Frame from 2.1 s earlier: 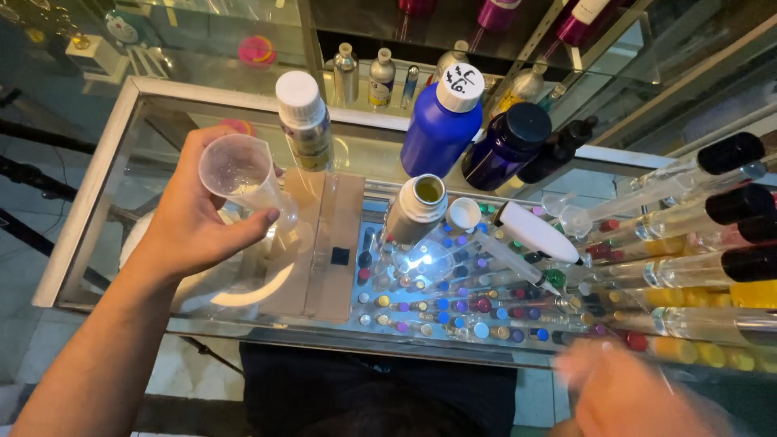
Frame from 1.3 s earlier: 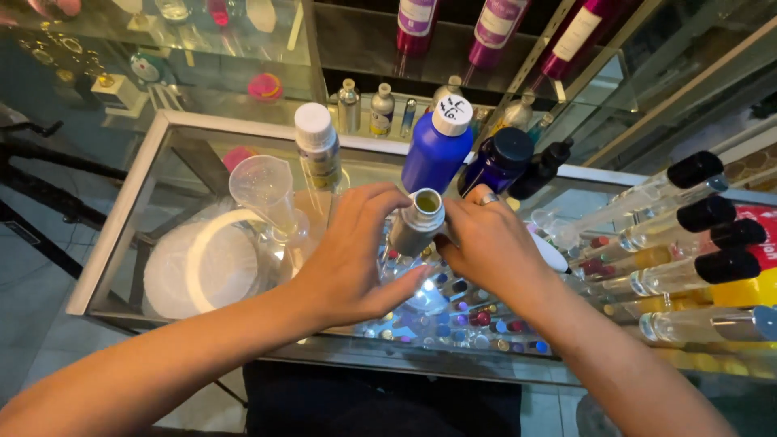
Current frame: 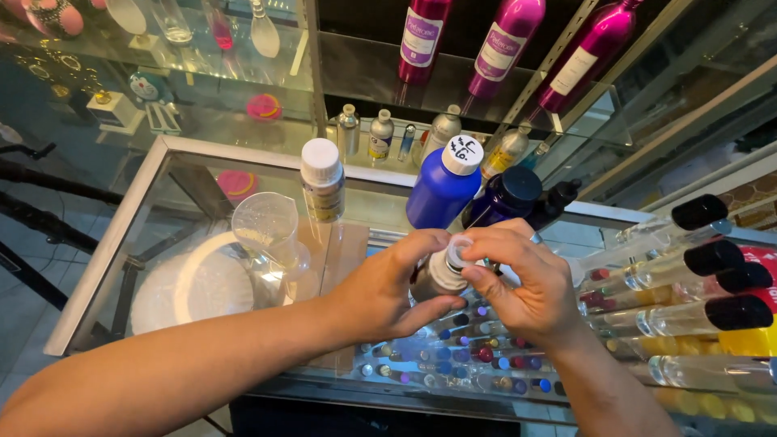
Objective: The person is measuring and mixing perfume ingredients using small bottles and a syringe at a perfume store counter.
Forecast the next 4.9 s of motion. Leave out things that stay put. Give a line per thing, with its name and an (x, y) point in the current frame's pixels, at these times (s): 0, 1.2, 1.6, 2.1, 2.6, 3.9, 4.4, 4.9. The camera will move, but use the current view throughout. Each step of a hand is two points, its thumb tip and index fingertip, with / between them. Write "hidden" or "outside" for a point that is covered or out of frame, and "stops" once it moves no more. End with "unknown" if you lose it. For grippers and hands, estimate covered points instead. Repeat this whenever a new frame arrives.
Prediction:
left hand: (460, 299)/(449, 242) (462, 302)/(468, 255) (462, 302)/(466, 257) (462, 301)/(465, 258) (462, 301)/(465, 259) (465, 302)/(467, 264) (455, 302)/(444, 245) (454, 301)/(457, 245)
right hand: (459, 266)/(460, 251) (463, 249)/(461, 246) (460, 249)/(461, 247) (458, 249)/(458, 247) (461, 249)/(459, 246) (459, 252)/(458, 248) (472, 273)/(478, 260) (468, 284)/(469, 257)

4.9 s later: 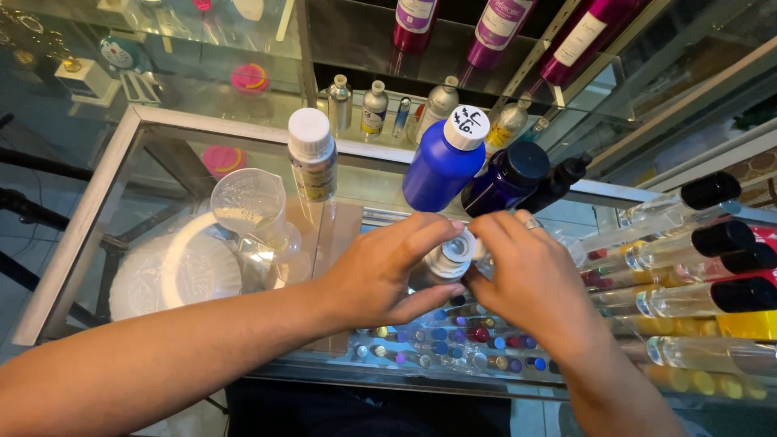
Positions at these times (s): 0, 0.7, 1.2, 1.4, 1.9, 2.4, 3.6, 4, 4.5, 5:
white cap with red sticker: (480, 250) (516, 212) (506, 225) (496, 226) (463, 239) (456, 244) stops
right hand: (468, 266)/(469, 238) (512, 232)/(533, 197) (506, 251)/(518, 208) (492, 255)/(519, 220) (465, 261)/(465, 231) (450, 262)/(459, 232) (447, 267)/(475, 223) (444, 264)/(470, 228) (447, 266)/(453, 223) (434, 265)/(460, 231)

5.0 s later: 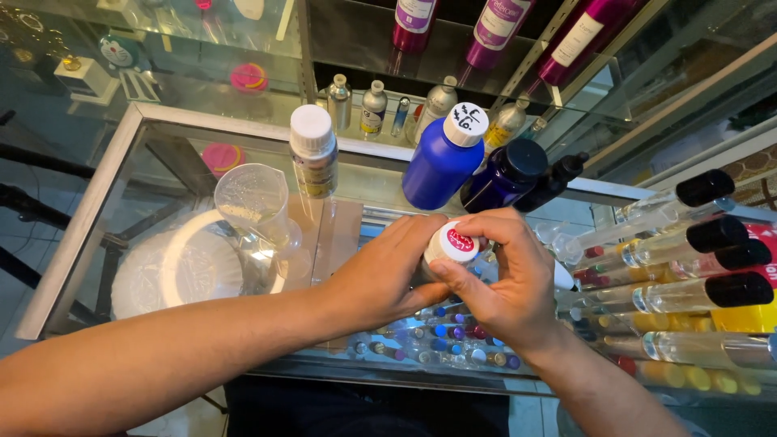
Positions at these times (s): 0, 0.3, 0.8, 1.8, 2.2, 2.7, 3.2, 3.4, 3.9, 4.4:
silver aluminium bottle: (431, 262) (435, 265) (391, 228) (365, 173) (370, 169) stops
white cap with red sticker: (455, 243) (454, 245) (408, 205) (370, 143) (376, 133) stops
blue bottle: (442, 163) (442, 163) (442, 163) (442, 163) (442, 163) (427, 169) (431, 222) (439, 224) stops
white cap with black handwriting: (465, 124) (465, 124) (465, 124) (465, 124) (465, 124) (460, 128) (465, 193) stops
small clear graduated cylinder: (601, 238) (601, 238) (601, 238) (601, 238) (601, 238) (601, 238) (601, 238) (601, 238) (601, 238) (652, 253)
left hand: (459, 285)/(459, 226) (461, 295)/(449, 213) (448, 386)/(438, 368) (444, 373)/(433, 353) (443, 373)/(433, 351) (447, 312)/(427, 311) (438, 274)/(416, 218) (446, 269)/(428, 194) (452, 265)/(442, 183) (451, 262)/(439, 180)
right hand: (434, 262)/(459, 228) (439, 278)/(457, 228) (402, 235)/(398, 191) (367, 177)/(364, 121) (375, 162)/(390, 104) (437, 143)/(465, 104) (439, 209)/(461, 160) (515, 224)/(512, 158) (642, 230)/(704, 198) (672, 242)/(714, 228)

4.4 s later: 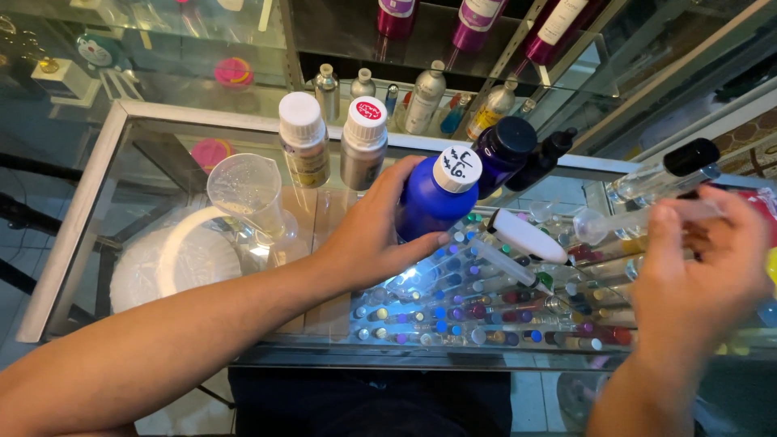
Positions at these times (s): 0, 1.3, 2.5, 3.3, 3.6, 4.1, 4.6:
white cap with black handwriting: (458, 168) (460, 178) (467, 183) stops
small clear graduated cylinder: (643, 221) (445, 299) stops
left hand: (448, 240)/(433, 160) (461, 247)/(447, 159) (463, 254)/(443, 169) (462, 258)/(446, 168) stops
right hand: (662, 207)/(702, 191) (421, 316)/(429, 300) (434, 196)/(468, 162) (441, 213)/(469, 146) (463, 202)/(467, 152) (452, 209)/(479, 135) (442, 210)/(480, 136)

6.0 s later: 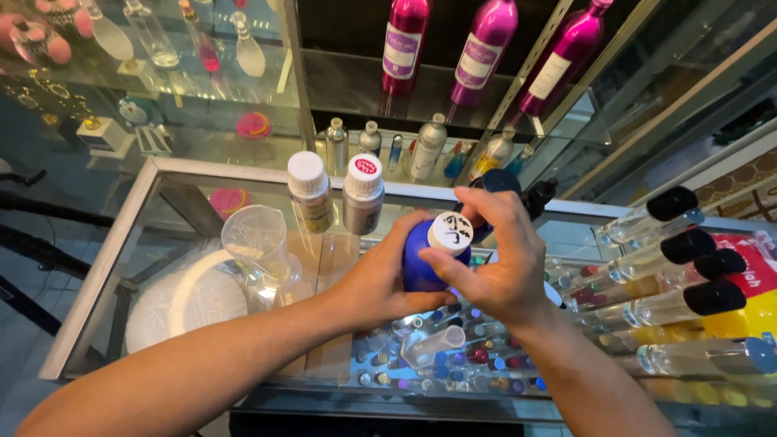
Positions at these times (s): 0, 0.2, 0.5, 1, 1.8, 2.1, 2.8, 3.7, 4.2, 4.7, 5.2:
white cap with black handwriting: (450, 233) (451, 232) (450, 234) (451, 231) (476, 222) (491, 238) hidden hidden hidden hidden hidden
plastic syringe with needle: hidden hidden hidden hidden hidden hidden hidden (514, 293) (637, 265) (608, 214) (559, 180)
left hand: (452, 302)/(437, 214) (454, 301)/(438, 212) (456, 301)/(437, 211) (458, 299)/(438, 209) (458, 303)/(437, 213) (449, 302)/(435, 216) (450, 302)/(434, 210) (449, 307)/(434, 216) (444, 308)/(429, 220) stops
right hand: (428, 247)/(464, 190) (435, 246)/(456, 191) (433, 245)/(459, 195) (431, 250)/(458, 194) (475, 230)/(467, 192) (489, 254)/(466, 214) (452, 284)/(456, 261) (511, 319)/(498, 267) (670, 268)/(724, 250) (638, 205)/(675, 177) (612, 162)/(562, 170)

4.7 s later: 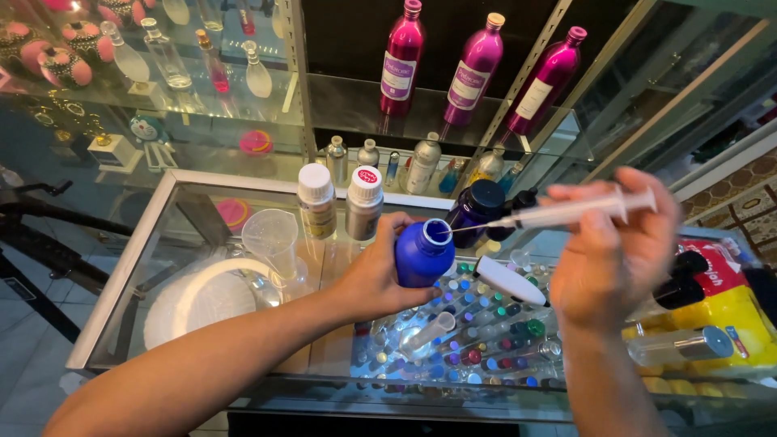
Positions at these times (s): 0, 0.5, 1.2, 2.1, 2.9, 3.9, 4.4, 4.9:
plastic syringe with needle: (573, 211) (531, 182) (518, 189) (524, 198) (522, 199) (524, 203) stops
right hand: (596, 203)/(623, 179) (572, 167)/(533, 174) (560, 161)/(517, 159) (561, 179)/(524, 199) (555, 184)/(516, 179) (559, 181)/(518, 209) (566, 176)/(519, 208) (572, 174)/(521, 209)

